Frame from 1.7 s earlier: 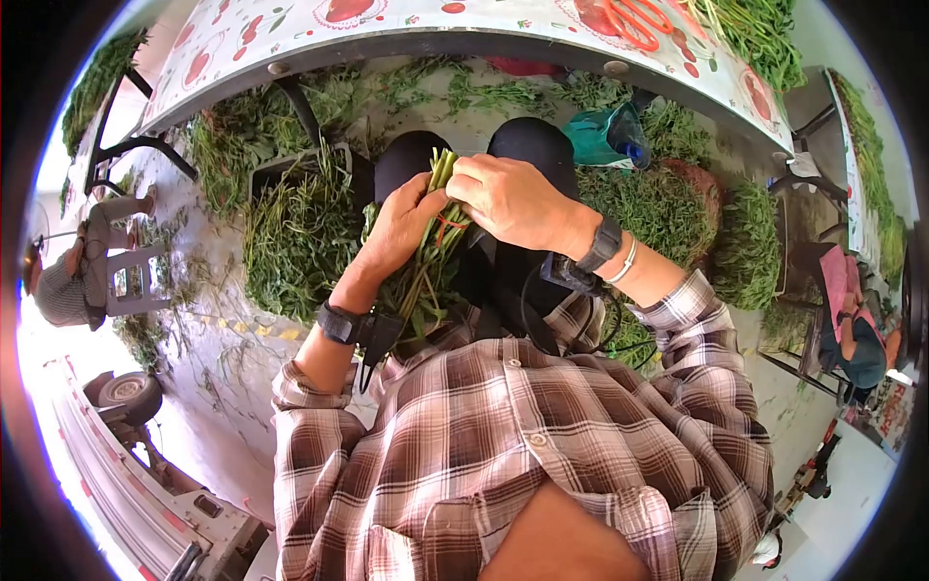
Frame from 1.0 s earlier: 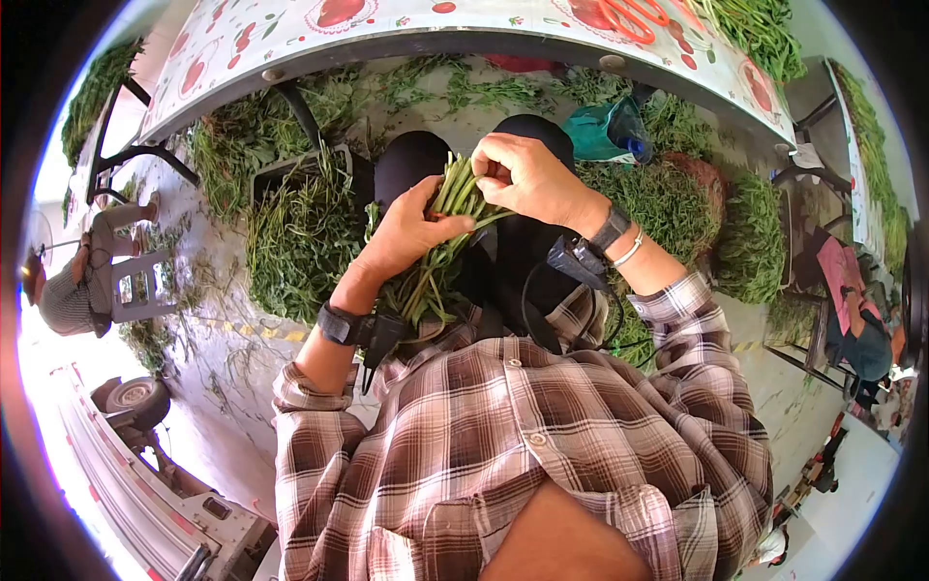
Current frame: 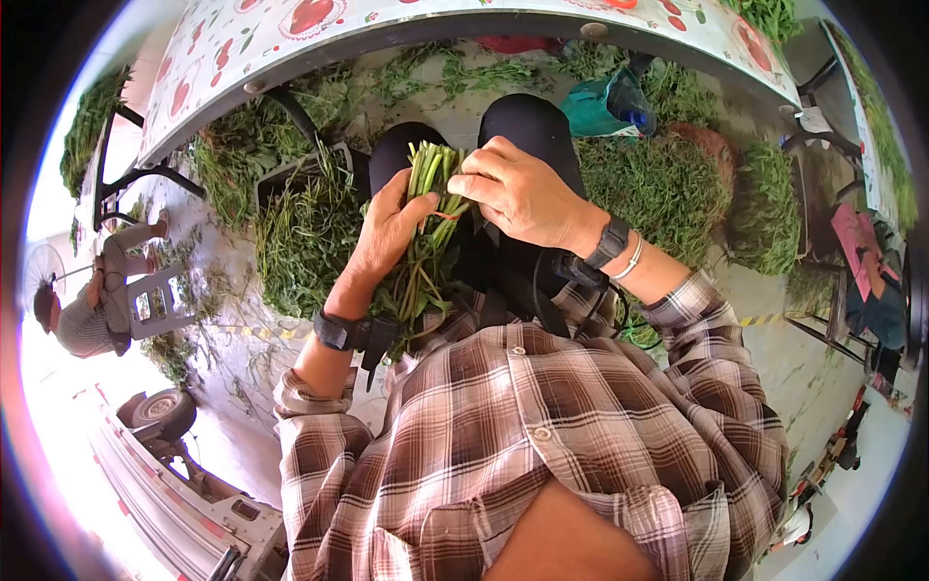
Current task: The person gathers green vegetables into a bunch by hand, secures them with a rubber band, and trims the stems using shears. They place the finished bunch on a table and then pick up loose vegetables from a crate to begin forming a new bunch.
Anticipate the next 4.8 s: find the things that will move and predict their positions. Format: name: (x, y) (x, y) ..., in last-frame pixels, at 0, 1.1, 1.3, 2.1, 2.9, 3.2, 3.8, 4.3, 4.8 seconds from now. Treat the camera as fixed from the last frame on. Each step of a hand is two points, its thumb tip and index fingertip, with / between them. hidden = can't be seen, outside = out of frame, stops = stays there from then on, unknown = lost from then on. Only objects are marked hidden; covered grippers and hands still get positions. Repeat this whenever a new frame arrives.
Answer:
bunch of green leafy vegetables: (422, 243) (414, 253) (418, 272) (403, 276) (406, 258) (416, 247) (462, 254) (466, 260) (469, 260)
red rubber band: (443, 216) hidden hidden (424, 247) (411, 202) (431, 183) (477, 187) (480, 192) (487, 191)
left hand: (433, 195)/(433, 180) (427, 221)/(420, 180) (438, 255)/(418, 200) (437, 307)/(418, 218) (433, 242)/(429, 211) (448, 230)/(447, 214) (489, 230)/(467, 198) (478, 200)/(473, 186) (473, 191)/(474, 184)
right hand: (481, 202)/(454, 187) (466, 212)/(452, 155) (440, 246)/(410, 169) (403, 206)/(398, 189) (464, 140)/(459, 130) (485, 151)/(491, 141) (501, 195)/(504, 190) (497, 197)/(494, 193) (491, 199)/(490, 190)

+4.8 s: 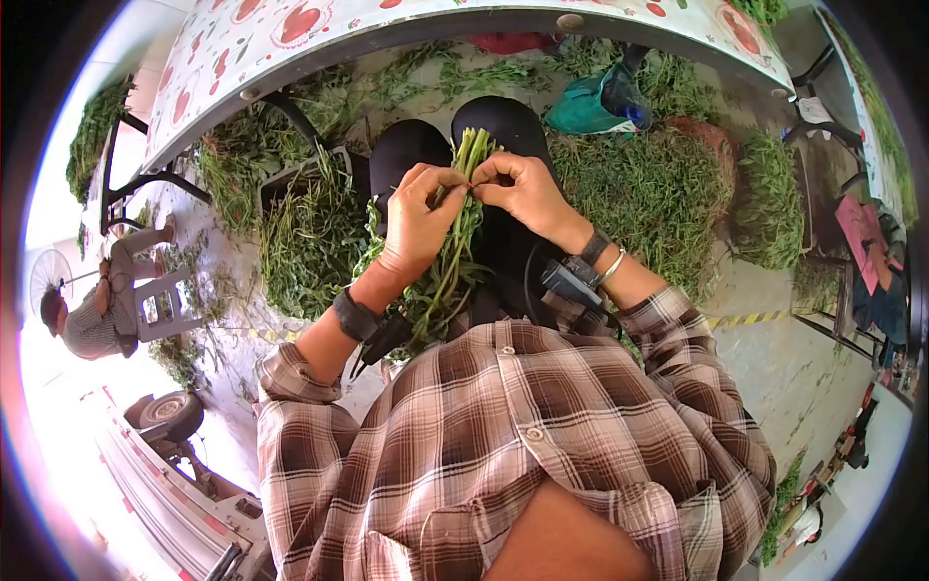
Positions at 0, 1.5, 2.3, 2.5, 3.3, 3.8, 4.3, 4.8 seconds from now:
bunch of green leafy vegetables: (449, 254) (430, 258) (416, 214) (416, 214) (434, 242) (435, 244) (444, 241) (443, 248)
red rubber band: (470, 187) (459, 182) (452, 183) (452, 183) (453, 176) hidden hidden hidden
left hand: (458, 188)/(459, 181) (451, 180)/(450, 176) (418, 96)/(423, 89) (456, 117)/(459, 104) (444, 183)/(446, 175) stops
right hand: (477, 195)/(476, 187) (471, 190)/(471, 182) (389, 309)/(384, 282) (378, 306)/(373, 279) (469, 189)/(469, 174) (468, 183)/(467, 177) stops

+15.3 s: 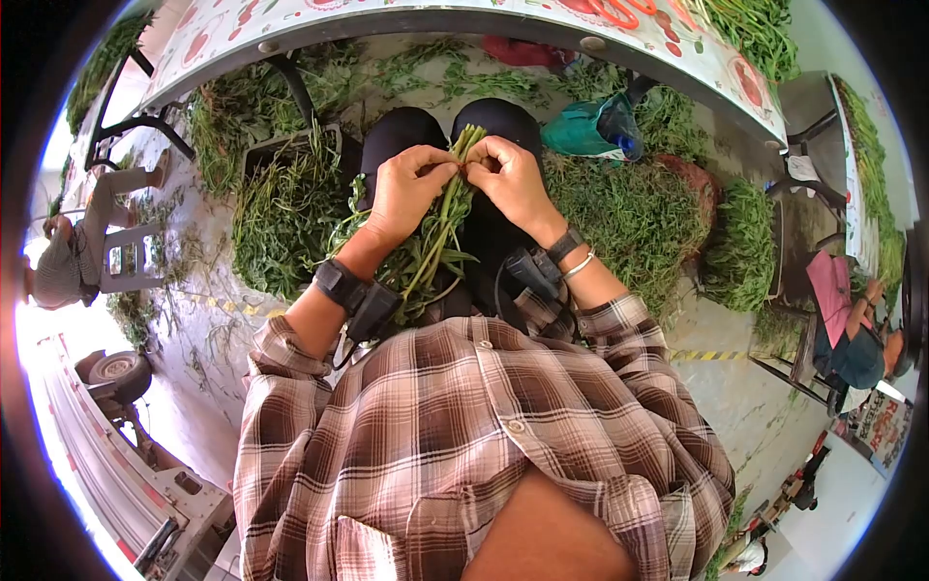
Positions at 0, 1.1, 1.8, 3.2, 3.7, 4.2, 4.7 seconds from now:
left hand: (452, 168)/(453, 163) (444, 164)/(439, 166) (450, 160)/(460, 171) (462, 168)/(468, 179) (466, 160)/(457, 174) (469, 165)/(462, 178) (464, 177)/(472, 162)
right hand: (471, 172)/(473, 164) (484, 174)/(487, 170) (486, 168)/(485, 166) (485, 191)/(486, 186) stops

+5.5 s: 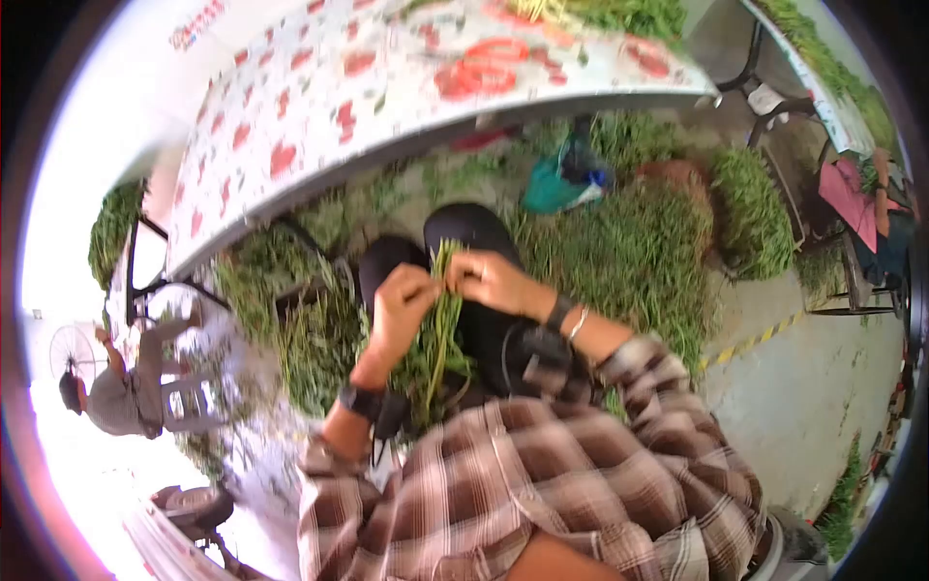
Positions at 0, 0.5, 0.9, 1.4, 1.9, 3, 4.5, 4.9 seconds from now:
left hand: (435, 291)/(433, 286) (436, 287)/(439, 287) (442, 281)/(442, 274) (445, 287)/(440, 278) (441, 285)/(438, 279) (438, 283)/(430, 280) (434, 285)/(419, 271) (433, 281)/(435, 271)
right hand: (455, 287)/(454, 284) (459, 289)/(458, 287) (458, 288)/(458, 284) (455, 285)/(456, 279) (454, 281)/(442, 268) (457, 282)/(456, 277) stops

